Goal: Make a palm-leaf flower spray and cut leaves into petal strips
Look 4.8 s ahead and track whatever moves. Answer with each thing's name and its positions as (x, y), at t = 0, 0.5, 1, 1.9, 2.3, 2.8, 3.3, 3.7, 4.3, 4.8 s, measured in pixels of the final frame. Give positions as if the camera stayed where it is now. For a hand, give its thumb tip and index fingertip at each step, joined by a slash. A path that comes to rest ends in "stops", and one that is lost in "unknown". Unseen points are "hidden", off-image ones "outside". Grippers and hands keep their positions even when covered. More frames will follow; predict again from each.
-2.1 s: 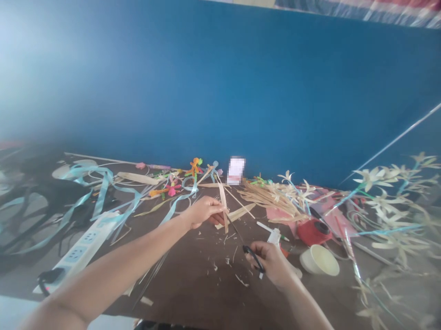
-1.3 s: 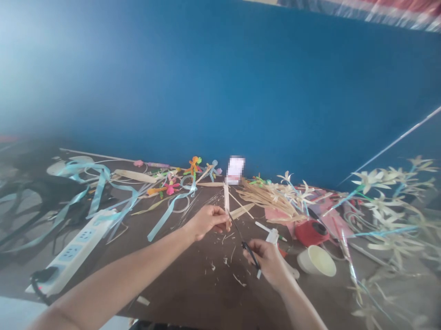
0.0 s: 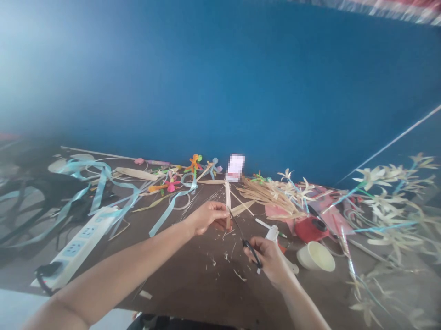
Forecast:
black-handled scissors: (245, 242) (248, 239) (249, 234) (242, 233) (240, 231) (238, 227) (239, 232) (243, 239) (241, 239) (240, 244)
short pale palm-leaf strip: (228, 200) (231, 199) (231, 199) (236, 191) (237, 194) (225, 212) (217, 208) (216, 210) (215, 207) (217, 212)
left hand: (232, 215)/(229, 219) (231, 213)/(228, 216) (227, 211)/(225, 212) (222, 205)/(222, 207) (222, 206)/(223, 208) (225, 211)/(225, 210) (219, 211)/(219, 209) (218, 214)/(217, 213) (215, 210)/(215, 208) (215, 211)/(215, 212)
right hand: (244, 249)/(252, 257) (247, 244)/(254, 251) (250, 241)/(255, 246) (242, 239)/(248, 245) (240, 237)/(246, 244) (237, 232)/(241, 241) (238, 240)/(241, 242) (244, 246)/(244, 248) (239, 248)/(243, 251) (240, 253)/(241, 255)

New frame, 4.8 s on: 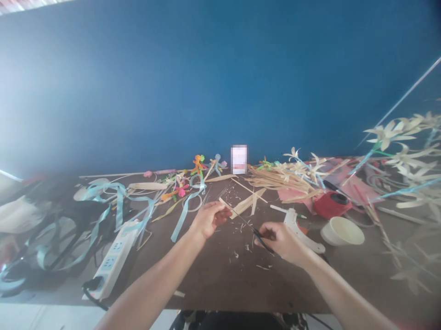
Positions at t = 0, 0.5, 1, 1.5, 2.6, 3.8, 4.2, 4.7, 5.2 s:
black-handled scissors: (256, 233) (255, 231) (252, 230) (247, 230) (258, 235) stops
short pale palm-leaf strip: (227, 206) (227, 205) (225, 201) (229, 204) (228, 210) (229, 211) (231, 214) (233, 216) (235, 217)
left hand: (225, 206)/(225, 207) (225, 206)/(225, 206) (225, 204)/(226, 204) (230, 206)/(230, 205) (228, 212)/(228, 214) (230, 213)/(229, 216) (231, 215)/(231, 218) (231, 215)/(234, 220) (231, 213)/(235, 218)
right hand: (257, 241)/(260, 243) (255, 240)/(259, 243) (251, 235)/(254, 241) (245, 234)/(249, 240) (258, 245)/(265, 244) (260, 243)/(265, 244) (261, 244)/(266, 245) (260, 243)/(265, 246) (257, 243)/(263, 244)

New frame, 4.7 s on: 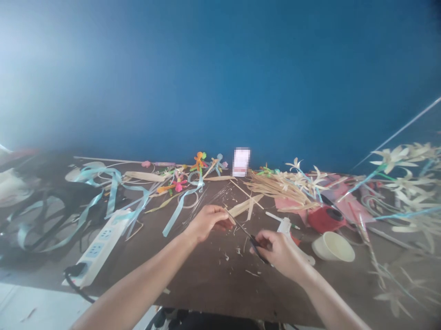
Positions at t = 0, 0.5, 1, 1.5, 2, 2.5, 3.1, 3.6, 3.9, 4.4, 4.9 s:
right hand: (254, 249)/(259, 251) (251, 248)/(257, 250) (252, 248)/(258, 251) (249, 247)/(256, 253) (253, 245)/(258, 253) (255, 249)/(260, 254) (252, 252)/(259, 258) (251, 253)/(256, 260) (252, 251)/(258, 258) stops

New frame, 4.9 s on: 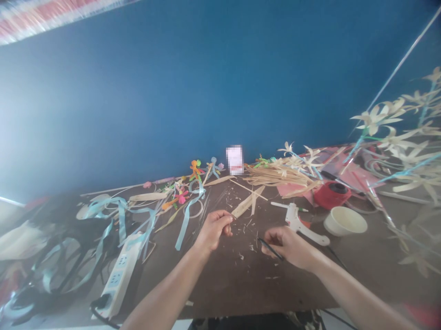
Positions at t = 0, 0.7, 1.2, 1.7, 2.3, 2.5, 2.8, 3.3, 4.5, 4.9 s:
black-handled scissors: (261, 240) (257, 242) (255, 246) (258, 247) (259, 247) (259, 248) (261, 246) (262, 242) stops
right hand: (262, 249)/(270, 254) (256, 250)/(267, 255) (254, 254)/(264, 259) (257, 254)/(267, 261) (258, 254)/(269, 260) (258, 253)/(269, 261) (261, 255)/(269, 257) (267, 250)/(271, 249) stops

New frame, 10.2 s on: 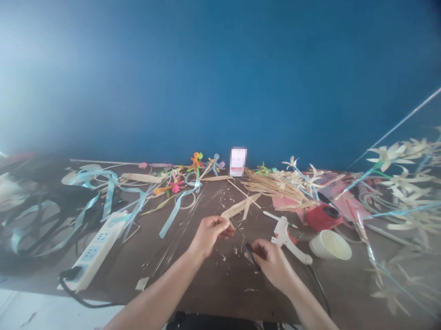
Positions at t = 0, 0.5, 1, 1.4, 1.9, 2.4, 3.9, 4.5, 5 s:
black-handled scissors: (249, 247) (254, 249) (255, 250) (254, 251) (253, 251) (257, 252) (240, 248) stops
short pale palm-leaf strip: (229, 223) (226, 223) (226, 223) (226, 225) (224, 225) (224, 227) (223, 217) (225, 216) (226, 213)
left hand: (229, 222)/(230, 228) (224, 228)/(229, 224) (225, 227)/(229, 227) (227, 228)/(229, 227) (227, 224)/(227, 230) (226, 228)/(227, 234) (223, 216)/(223, 216) (224, 215)/(223, 214) (227, 218)/(227, 217)
right hand: (248, 253)/(255, 259) (254, 256)/(261, 260) (255, 262)/(263, 262) (253, 260)/(261, 263) (253, 260)/(261, 263) (259, 260)/(264, 264) (248, 258)/(250, 251) (249, 257)/(250, 244) (242, 193)/(245, 189)

